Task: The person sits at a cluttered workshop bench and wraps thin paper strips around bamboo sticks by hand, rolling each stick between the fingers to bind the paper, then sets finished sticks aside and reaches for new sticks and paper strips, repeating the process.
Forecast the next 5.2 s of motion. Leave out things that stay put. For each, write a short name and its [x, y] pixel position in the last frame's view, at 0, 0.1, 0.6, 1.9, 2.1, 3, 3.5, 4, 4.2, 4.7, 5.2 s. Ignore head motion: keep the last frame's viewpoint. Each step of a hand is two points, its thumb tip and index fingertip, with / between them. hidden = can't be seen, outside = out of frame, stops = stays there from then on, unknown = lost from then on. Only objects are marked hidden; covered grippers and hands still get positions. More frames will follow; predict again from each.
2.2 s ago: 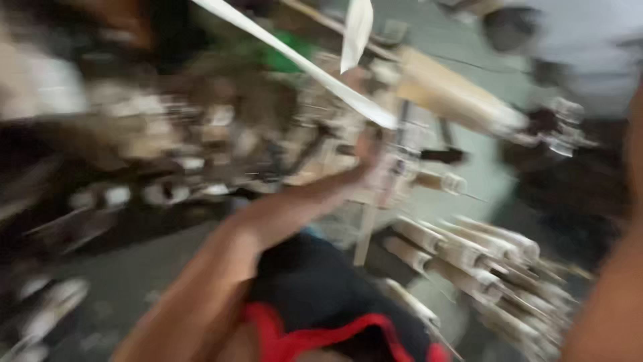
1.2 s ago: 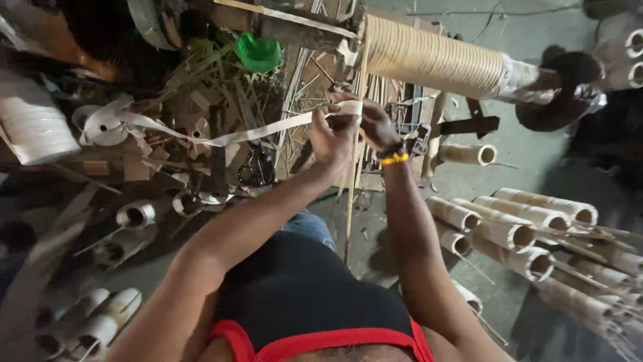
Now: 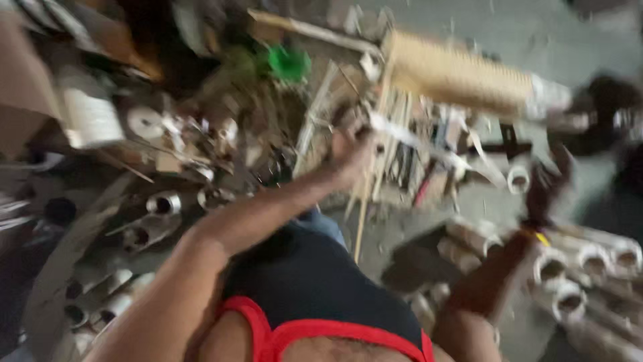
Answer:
long white paper strip: [442, 156] [423, 151] [374, 120] [381, 125] [381, 124] [388, 90] [380, 70] [431, 143] [434, 141] [445, 137] [400, 82]
left hand: [376, 132]/[377, 124] [372, 133]/[374, 124] [372, 138]/[369, 128] [374, 153]/[370, 160] [374, 152]/[371, 161] [373, 128]/[378, 125] [369, 104]/[367, 113] [364, 98]/[365, 110] [361, 97]/[359, 109] [367, 100]/[368, 107] [367, 104]/[367, 109]
right hand: [542, 161]/[545, 145] [480, 148]/[479, 126] [379, 122]/[382, 124] [380, 123]/[382, 130] [382, 123]/[382, 129] [389, 89]/[385, 92] [385, 70]/[381, 80] [383, 61]/[382, 78] [384, 61]/[383, 73] [391, 63]/[391, 70] [414, 80]/[417, 84]

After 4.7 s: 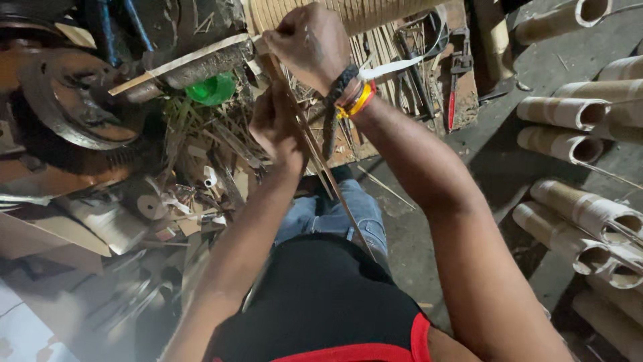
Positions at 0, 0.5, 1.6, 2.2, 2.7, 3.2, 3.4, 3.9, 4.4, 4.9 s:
long white paper strip: [392, 67] [301, 38] [287, 59] [277, 162] [315, 122] [295, 170] [309, 133] [294, 169] [309, 143] [321, 52]
left hand: [277, 87]/[288, 90] [286, 86]/[292, 89] [269, 53]/[292, 76] [294, 48]/[298, 60] [295, 41]/[294, 51] [291, 47]/[292, 63] [293, 48]/[293, 60] [282, 63]/[289, 80] [290, 80]/[295, 85] [323, 67]/[342, 78]
right hand: [269, 32]/[279, 35] [313, 27]/[324, 24] [297, 97]/[312, 99] [267, 256]/[270, 251] [272, 115]/[282, 89] [301, 74]/[301, 81] [302, 72]/[302, 78] [302, 71]/[303, 76] [302, 74]/[302, 81] [301, 76]/[300, 85]

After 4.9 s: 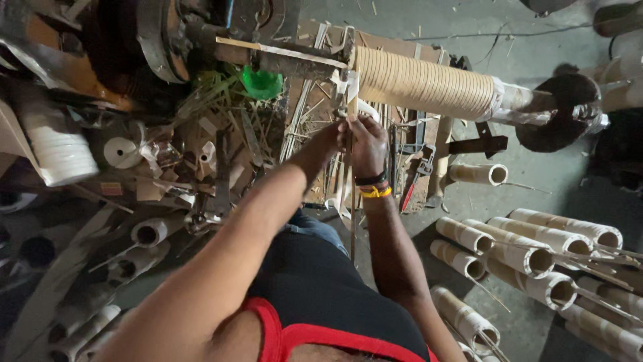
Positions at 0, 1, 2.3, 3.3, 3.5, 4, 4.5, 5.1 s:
long white paper strip: [367, 110] [383, 155] [260, 246] [335, 124] [358, 129] [365, 123] [369, 135] [346, 179]
left hand: [365, 120]/[370, 134] [353, 108]/[353, 113] [353, 105]/[344, 99] [326, 147]/[332, 146] [354, 146]/[358, 148] [392, 164]/[398, 164] [354, 134]/[349, 134] [349, 137]/[352, 137]
right hand: [354, 117]/[349, 123] [379, 116]/[390, 120] outside [349, 138]/[344, 141] [349, 137]/[342, 140] [366, 124]/[366, 122] [375, 146]/[382, 133] [365, 152]/[368, 149]

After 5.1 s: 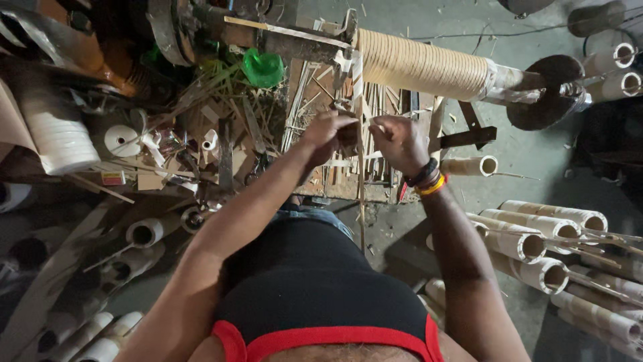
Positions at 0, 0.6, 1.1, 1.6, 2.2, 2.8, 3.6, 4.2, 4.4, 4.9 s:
long white paper strip: [352, 159] [348, 127] [323, 132] [266, 172] [424, 181] [372, 235] [331, 159] [329, 179] [329, 174] [317, 173]
left hand: [353, 119]/[355, 120] [350, 125]/[349, 113] [310, 149]/[314, 147] [196, 229]/[218, 228] [510, 296]/[508, 286] [345, 102]/[342, 103] [349, 122]/[347, 130] [352, 128]/[339, 139] [350, 127]/[342, 135] [340, 138]/[333, 143]
right hand: [371, 128]/[373, 125] [349, 152]/[358, 157] [382, 166]/[380, 163] [356, 122]/[352, 126] [351, 121]/[350, 120] [346, 123]/[343, 114] [333, 166]/[324, 170] [415, 221]/[397, 214] [377, 178]/[366, 174] [349, 151]/[346, 158]

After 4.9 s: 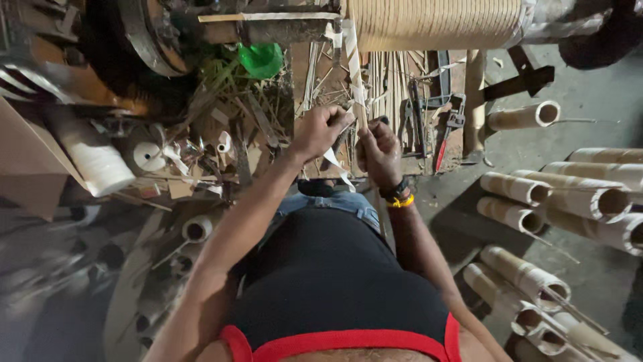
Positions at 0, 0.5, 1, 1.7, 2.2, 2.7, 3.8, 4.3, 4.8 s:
long white paper strip: [334, 159] [337, 140] [395, 165] [395, 169] [337, 154] [348, 168] [328, 160] stops
left hand: [352, 117]/[347, 123] [336, 163]/[325, 169] [430, 216]/[418, 207] [349, 97]/[348, 107] [352, 131]/[350, 131] [367, 117]/[361, 124] [367, 106]/[361, 113] [349, 110]/[362, 102] [353, 110]/[362, 111]
right hand: [364, 130]/[362, 138] [357, 136]/[358, 127] [363, 129]/[353, 135] [374, 128]/[353, 135] [336, 159]/[325, 163] [458, 166]/[457, 160] [370, 113]/[367, 110] [353, 89]/[354, 91] [353, 80]/[354, 78]

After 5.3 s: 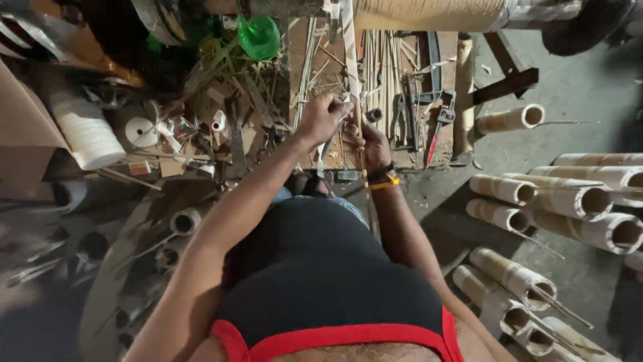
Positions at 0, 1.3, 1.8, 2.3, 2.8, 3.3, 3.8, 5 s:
long white paper strip: [321, 151] [399, 139] [336, 150] [340, 130] [339, 129] [344, 127] [350, 130] [382, 133]
left hand: [351, 104]/[343, 111] [447, 178]/[432, 172] [350, 125]/[353, 124] [335, 139]/[330, 146] [334, 136]/[331, 142] [342, 143]/[334, 149] [353, 145]/[345, 141] [358, 124]/[355, 124]
right hand: [364, 118]/[352, 118] [366, 115]/[350, 122] [324, 159]/[315, 167] [407, 176]/[404, 169] [367, 147]/[357, 132] [346, 142]/[355, 136] [356, 127]/[361, 121] [400, 142]/[389, 123]

